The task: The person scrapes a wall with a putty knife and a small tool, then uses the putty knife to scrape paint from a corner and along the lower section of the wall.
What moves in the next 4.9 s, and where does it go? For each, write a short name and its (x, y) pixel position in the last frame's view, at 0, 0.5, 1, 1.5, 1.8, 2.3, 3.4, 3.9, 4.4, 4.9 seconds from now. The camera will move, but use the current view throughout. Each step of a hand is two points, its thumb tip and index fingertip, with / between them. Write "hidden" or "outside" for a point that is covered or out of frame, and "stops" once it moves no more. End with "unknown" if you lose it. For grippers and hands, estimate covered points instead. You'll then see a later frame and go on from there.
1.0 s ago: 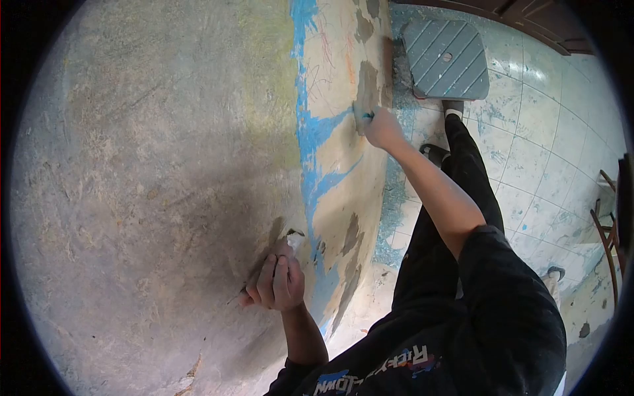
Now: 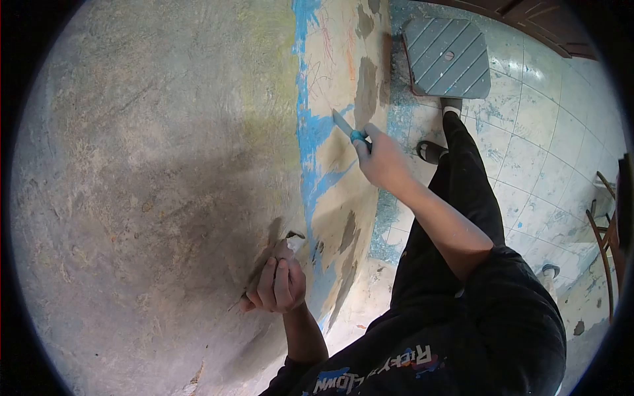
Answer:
putty knife with teal and black handle: (354, 135) (359, 131) (356, 142) (355, 139) (354, 141) (349, 103) (356, 136) (356, 131) (354, 133) (356, 128)
right hand: (358, 143)/(363, 140) (366, 137)/(362, 127) (367, 154)/(359, 142) (365, 149)/(358, 139) (363, 150)/(357, 138) (360, 116)/(354, 103) (368, 148)/(361, 138) (365, 138)/(359, 127) stops

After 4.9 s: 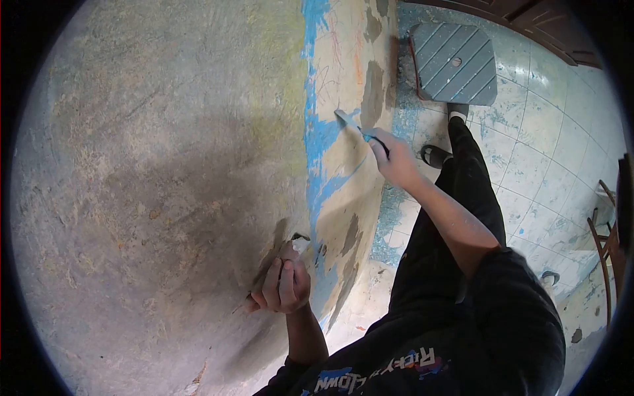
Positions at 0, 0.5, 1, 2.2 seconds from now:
putty knife with teal and black handle: (363, 134) (360, 143) stops
right hand: (373, 143)/(366, 134) (371, 156)/(365, 147) (365, 152)/(361, 142) (370, 160)/(362, 149)

